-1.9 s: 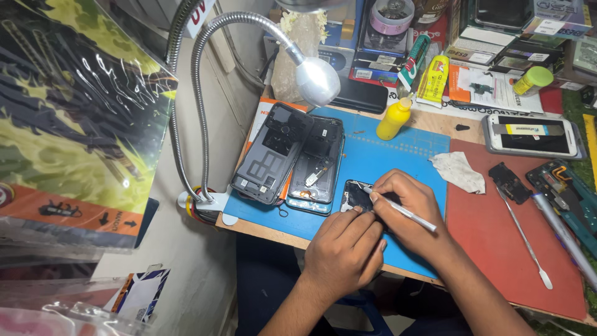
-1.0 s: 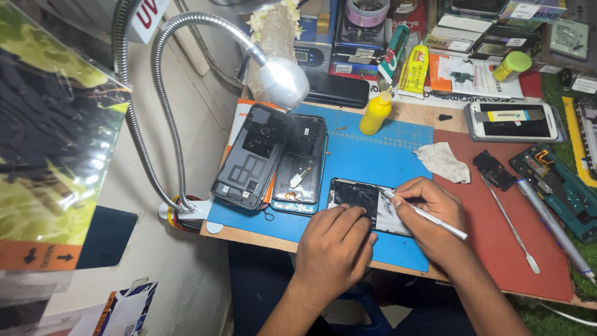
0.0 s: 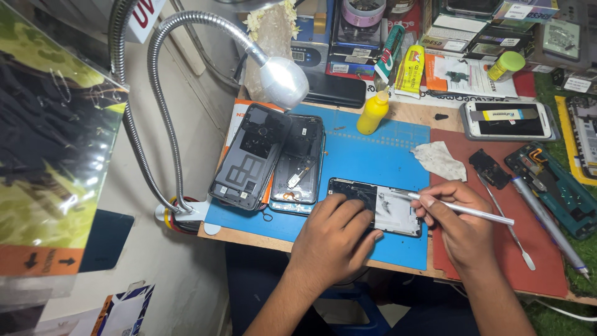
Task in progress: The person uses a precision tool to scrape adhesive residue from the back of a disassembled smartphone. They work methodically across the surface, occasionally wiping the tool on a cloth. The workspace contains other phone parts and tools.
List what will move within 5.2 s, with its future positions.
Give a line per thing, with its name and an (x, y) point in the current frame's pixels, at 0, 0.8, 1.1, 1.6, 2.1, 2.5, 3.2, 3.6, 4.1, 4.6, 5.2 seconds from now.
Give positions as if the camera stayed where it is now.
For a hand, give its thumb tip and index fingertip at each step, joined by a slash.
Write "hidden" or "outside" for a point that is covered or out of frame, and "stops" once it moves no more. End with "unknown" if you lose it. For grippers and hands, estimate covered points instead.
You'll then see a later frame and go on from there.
silver precision knife: (454, 207) (462, 216) (457, 215) (449, 214) (439, 212) (429, 207) (422, 209) (420, 207) (412, 202) (414, 199) (413, 195)
left hand: (379, 237)/(369, 218) (364, 228)/(371, 215) (373, 284)/(364, 257) (337, 297)/(335, 251) (374, 330)/(372, 283) (377, 255)/(363, 220) (387, 253)/(364, 215) stops
right hand: (428, 198)/(424, 197) (431, 207)/(429, 207) (426, 206)/(425, 205) (421, 207)/(418, 206) (409, 205)/(410, 196) (402, 200)/(405, 195) (395, 200)/(399, 198) (393, 197)/(396, 197) (389, 198)/(391, 198) (390, 191)/(389, 194) (389, 190)/(386, 191)

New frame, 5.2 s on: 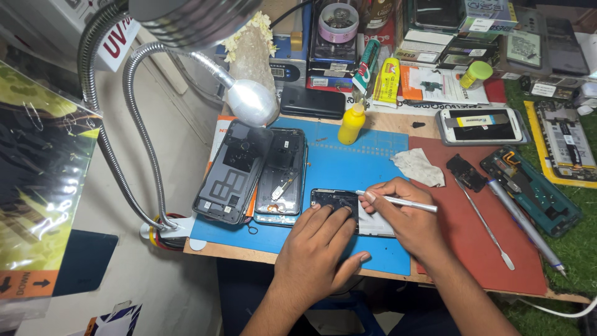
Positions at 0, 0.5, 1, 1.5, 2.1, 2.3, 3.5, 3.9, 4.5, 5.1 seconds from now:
silver precision knife: (395, 201) (396, 200) (395, 210) (391, 208) (395, 209) (394, 209) (389, 213) stops
right hand: (372, 197)/(369, 198) (371, 194)/(367, 185) (368, 207)/(365, 199) (363, 206)/(359, 200) (365, 203)/(363, 199) (364, 203)/(362, 199) (362, 208)/(360, 203) stops

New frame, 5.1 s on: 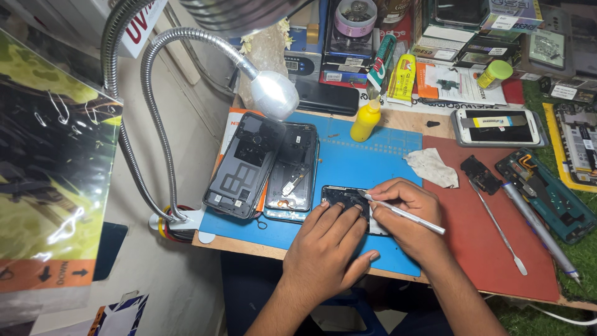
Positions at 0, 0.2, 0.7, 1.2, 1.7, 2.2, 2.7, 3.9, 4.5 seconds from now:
silver precision knife: (403, 213) (403, 212) (402, 212) (403, 212) (399, 212) (395, 207) (392, 201) (372, 202) (379, 202)
right hand: (375, 207)/(373, 201) (375, 207)/(373, 201) (374, 206)/(372, 201) (374, 206)/(371, 200) (373, 207)/(370, 200) (366, 202)/(364, 197) (361, 196)/(361, 194) (345, 199)/(344, 196) (351, 199)/(352, 197)

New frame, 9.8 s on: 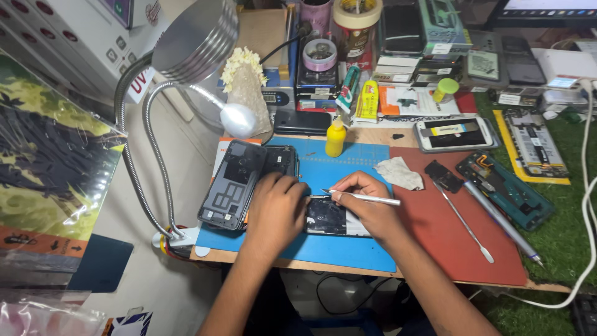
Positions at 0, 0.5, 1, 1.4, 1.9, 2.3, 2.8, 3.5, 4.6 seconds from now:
silver precision knife: (362, 197) (362, 197) (361, 197) (360, 197) (361, 196) (361, 196) (351, 205) stops
left hand: (304, 201)/(304, 190) (308, 204)/(310, 199) (302, 211)/(309, 196) (296, 202)/(304, 190) (305, 232)/(302, 232) (340, 303)/(335, 310) (330, 302)/(344, 278) (347, 262)/(331, 225) (346, 261)/(329, 226)
right hand: (336, 196)/(338, 192) (337, 197)/(340, 191) (337, 196)/(341, 192) (336, 196)/(339, 191) (336, 196)/(339, 191) (336, 195)/(339, 191) (328, 205)/(331, 203) stops

